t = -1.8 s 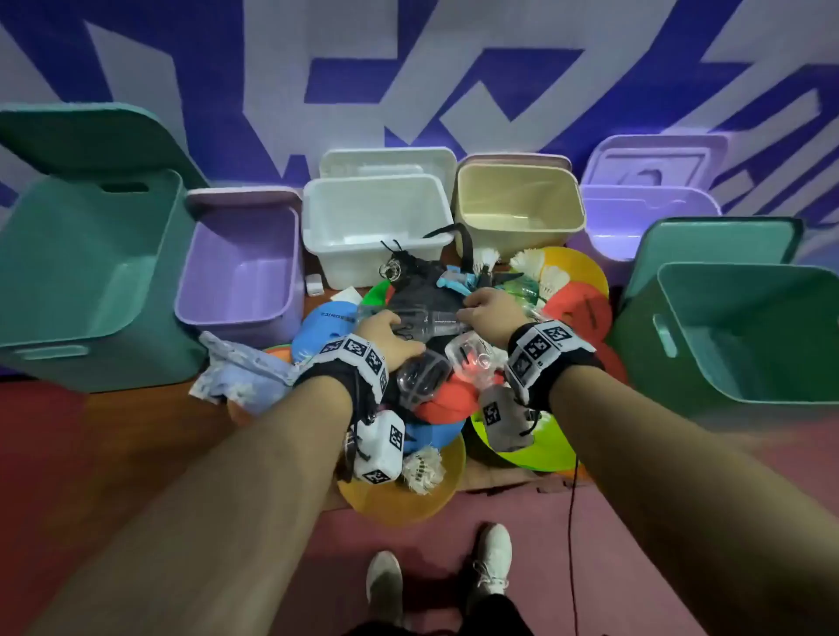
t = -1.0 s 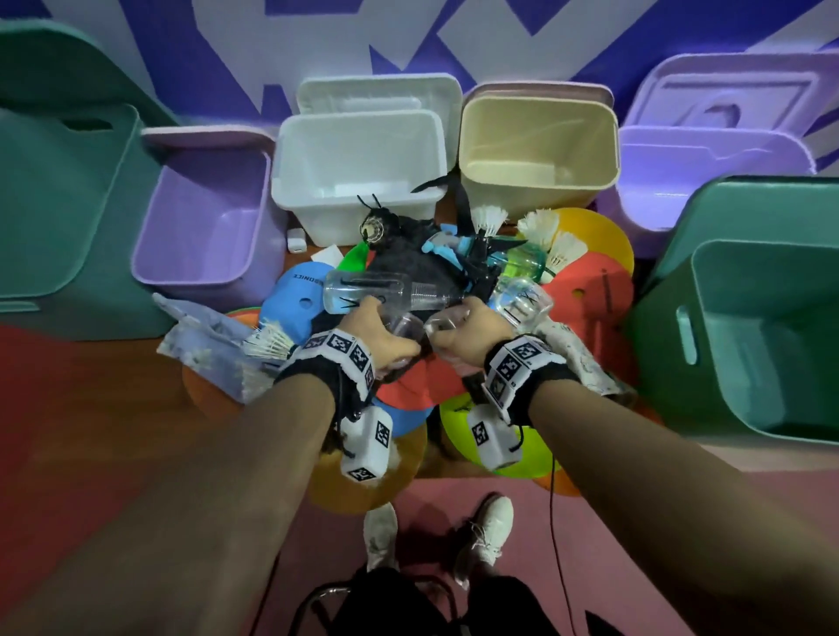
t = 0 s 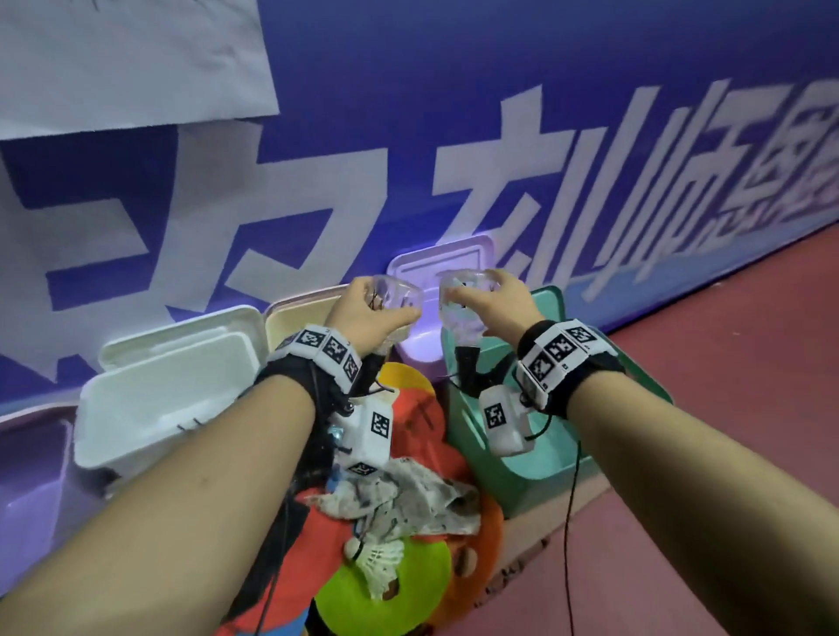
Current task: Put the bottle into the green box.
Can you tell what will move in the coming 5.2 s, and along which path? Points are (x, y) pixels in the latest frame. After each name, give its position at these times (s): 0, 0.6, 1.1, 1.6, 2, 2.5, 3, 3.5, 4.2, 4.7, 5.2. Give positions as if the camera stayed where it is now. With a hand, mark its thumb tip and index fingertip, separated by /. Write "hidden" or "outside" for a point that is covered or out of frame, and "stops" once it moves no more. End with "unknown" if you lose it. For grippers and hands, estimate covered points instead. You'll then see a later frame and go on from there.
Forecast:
small clear spray bottle: (391, 304) (548, 329) (532, 383) (524, 395) (505, 415) stops
small clear spray bottle: (464, 302) (581, 345) (563, 387) (553, 398) (549, 415) stops
tall clear spray bottle with scissors print: (247, 498) (247, 498) (247, 498) (247, 498) (247, 498) (247, 498) (247, 498) (247, 498) (244, 502) (254, 466) (269, 382)
clear spray bottle with silver trigger: (357, 459) (357, 459) (357, 459) (357, 459) (357, 459) (357, 459) (357, 459) (357, 459) (360, 457) (358, 416) (379, 349)
left hand: (416, 314)/(385, 290) (559, 342)/(521, 315) (545, 387)/(506, 370) (527, 396)/(494, 386) (525, 369)/(501, 366) (436, 312)/(428, 314) (235, 400)/(228, 404) (258, 459)/(242, 454) (265, 521)/(253, 480) (265, 489)/(251, 467) (296, 373)/(287, 369)
right hand: (441, 287)/(478, 271) (571, 326)/(580, 330) (556, 365)/(565, 381) (550, 372)/(561, 392) (551, 355)/(557, 369) (466, 304)/(470, 316) (310, 366)/(316, 376) (319, 425)/(328, 425) (339, 477)/(360, 431) (336, 434)/(365, 404) (350, 366)/(380, 341)

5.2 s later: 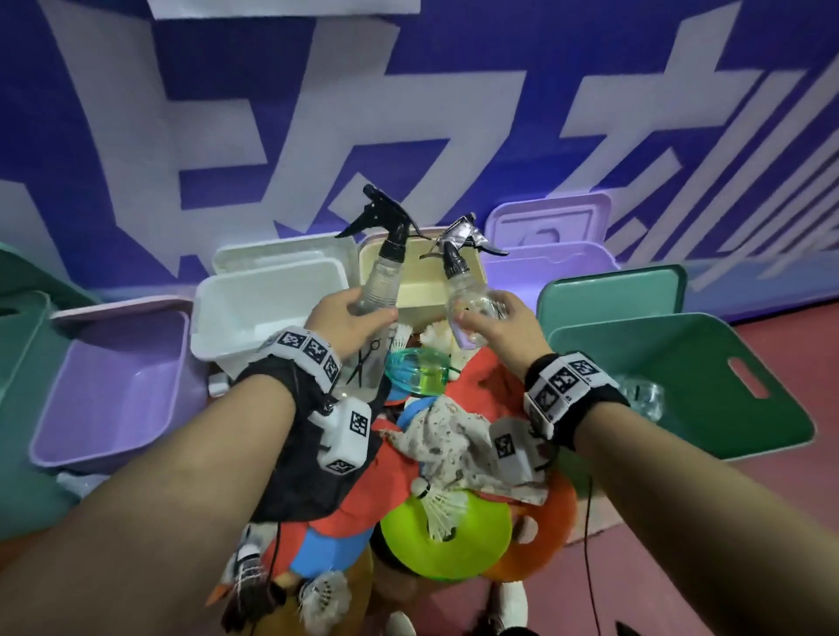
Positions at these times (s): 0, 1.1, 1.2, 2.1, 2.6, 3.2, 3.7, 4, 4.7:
tall clear spray bottle with scissors print: (374, 315) (619, 327) (618, 333) (645, 380) (631, 466) stops
clear spray bottle with silver trigger: (469, 302) (623, 393) (616, 401) (623, 409) stops
teal spray bottle with blue trigger: (419, 370) (419, 370) (419, 370) (419, 370) (419, 370) (419, 370) (419, 370) (419, 370) (401, 365)
left hand: (400, 311)/(390, 305) (626, 302)/(608, 311) (625, 308)/(605, 319) (673, 382)/(625, 375) (651, 373)/(629, 382) (457, 289)/(454, 311) (289, 321)/(291, 343) (290, 348)/(291, 367) (300, 382)/(297, 406)
right hand: (454, 314)/(484, 293) (674, 412)/(653, 389) (673, 422)/(647, 403) (708, 329)/(698, 339) (699, 340)/(696, 356) (510, 281)/(514, 298) (383, 308)/(392, 320) (385, 335)/(393, 340) (400, 381)/(398, 350)

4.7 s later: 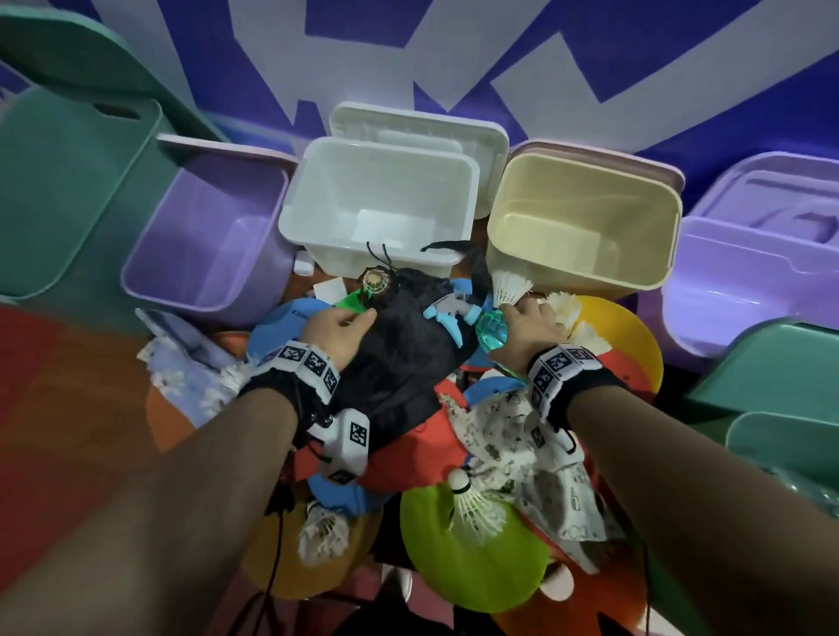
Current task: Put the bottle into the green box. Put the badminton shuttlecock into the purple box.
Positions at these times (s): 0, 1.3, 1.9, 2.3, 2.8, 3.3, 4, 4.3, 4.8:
teal spray bottle with blue trigger: (498, 330) (394, 356) (325, 391) (467, 373) outside outside outside stops
left hand: (375, 308)/(366, 328) (262, 350)/(262, 374) (228, 388)/(223, 383) (384, 321)/(379, 321) (832, 403)/(783, 391) outside/(826, 446) outside outside outside/(819, 283)
right hand: (488, 349)/(503, 308) (361, 359)/(385, 312) (271, 398)/(315, 346) (422, 376)/(465, 321) outside outside outside outside outside

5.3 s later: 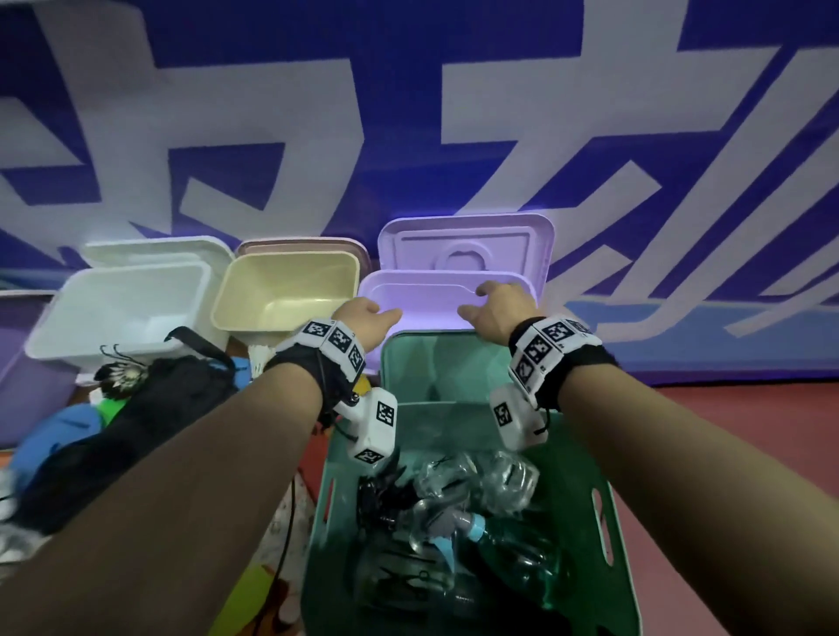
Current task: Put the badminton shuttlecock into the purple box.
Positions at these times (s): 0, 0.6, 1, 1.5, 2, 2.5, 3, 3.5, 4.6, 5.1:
white shuttlecock: (261, 362) (261, 362) (261, 362) (265, 358) (297, 372) (240, 363) (211, 518) (241, 540) (192, 359) (293, 311)
pair of white shuttlecocks: (284, 387) (284, 387) (284, 387) (289, 398) (286, 392) (268, 384) (231, 429) (253, 462) (263, 350) (373, 306)
white shuttlecock: (200, 566) (200, 566) (200, 566) (200, 566) (200, 566) (200, 566) (200, 566) (199, 572) (147, 387) (262, 335)
left hand: (399, 309)/(375, 309) (211, 367)/(183, 390) (206, 382)/(196, 397) (240, 359)/(247, 347) (274, 383)/(272, 364) (214, 370)/(194, 381) (171, 510)/(164, 507) (208, 528)/(203, 535) (134, 342)/(139, 364) (248, 286)/(254, 307)
right hand: (462, 307)/(480, 292) (237, 352)/(271, 344) (248, 386)/(298, 363) (292, 387)/(303, 400) (287, 371)/(284, 392) (256, 361)/(257, 393) (214, 414)/(217, 443) (204, 452)/(224, 477) (200, 329)/(208, 370) (338, 284)/(329, 313)

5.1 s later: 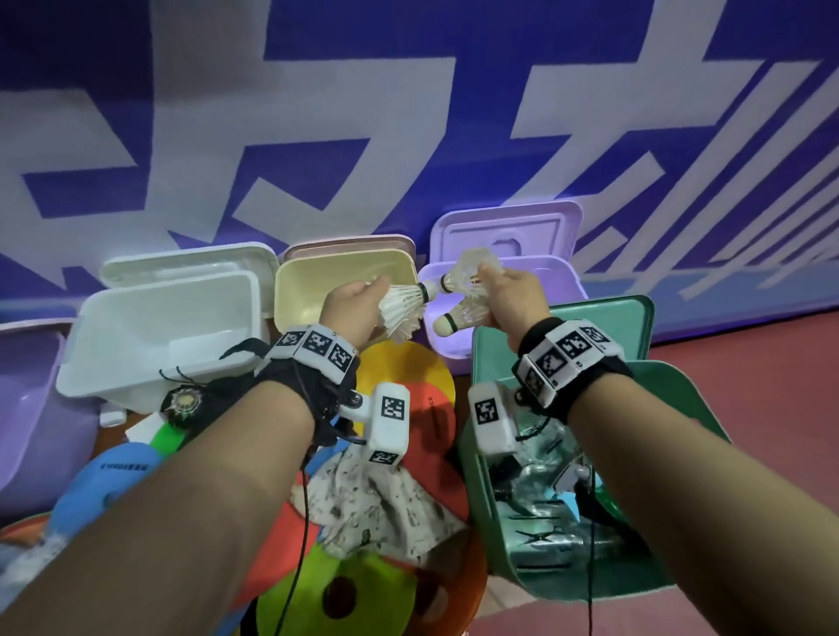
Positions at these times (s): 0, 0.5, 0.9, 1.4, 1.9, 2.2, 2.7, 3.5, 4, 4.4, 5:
white shuttlecock: (404, 302) (461, 279) (477, 278) hidden hidden hidden hidden hidden hidden hidden hidden
pair of white shuttlecocks: (467, 291) (500, 271) (504, 274) (485, 313) stops
white shuttlecock: (402, 324) (459, 302) (471, 299) hidden hidden hidden hidden hidden hidden hidden hidden
white shuttlecock: (49, 560) (49, 560) (49, 560) (49, 560) (49, 560) hidden hidden (50, 562) (98, 525) (131, 554) (160, 612)
white shuttlecock: outside outside outside outside outside outside outside outside (49, 632) (68, 635) outside
left hand: (393, 275)/(394, 297) (447, 270)/(452, 284) (468, 264)/(472, 279) (446, 258)/(452, 275) (334, 279)/(342, 291) (203, 329)/(212, 341) outside outside outside outside/(63, 633) outside
right hand: (477, 266)/(480, 292) (528, 246)/(530, 255) (534, 247)/(527, 258) (522, 249)/(514, 258) (403, 257)/(401, 267) (269, 312)/(274, 323) (67, 438)/(84, 445) (15, 606)/(45, 519) (76, 566)/(91, 510) (107, 596)/(103, 532) outside/(158, 608)

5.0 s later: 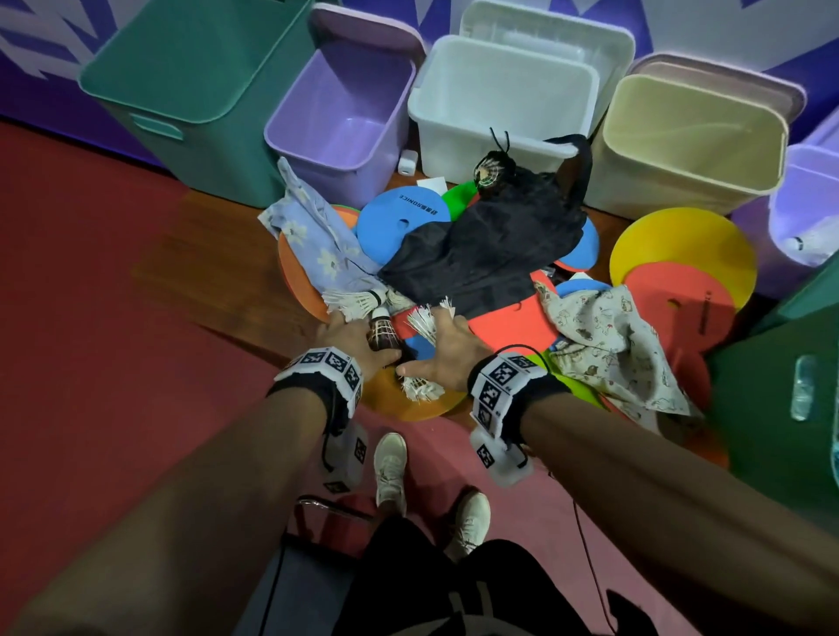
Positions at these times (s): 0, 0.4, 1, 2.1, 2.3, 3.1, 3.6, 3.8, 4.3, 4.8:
white shuttlecock: (427, 321) (420, 325) (414, 332) (739, 103) outside outside outside hidden hidden hidden
white shuttlecock: (354, 303) (353, 306) (346, 292) (573, 16) outside outside outside outside hidden hidden
black shuttlecock: (383, 332) (384, 330) (374, 315) (607, 41) (786, 24) outside outside outside hidden hidden
white shuttlecock: (421, 386) (415, 382) (402, 369) (653, 130) (795, 123) outside hidden hidden hidden hidden
left hand: (403, 352)/(373, 343) (399, 348)/(376, 335) (388, 341)/(372, 337) (613, 95)/(574, 74) (770, 83)/(728, 70) outside outside outside (748, 33)/(723, 72) (413, 76)/(415, 94)
right hand: (396, 369)/(431, 317) (404, 370)/(426, 325) (405, 351)/(418, 325) (678, 121)/(692, 109) (828, 108)/(831, 113) outside outside outside (806, 51)/(793, 69) (476, 150)/(478, 160)

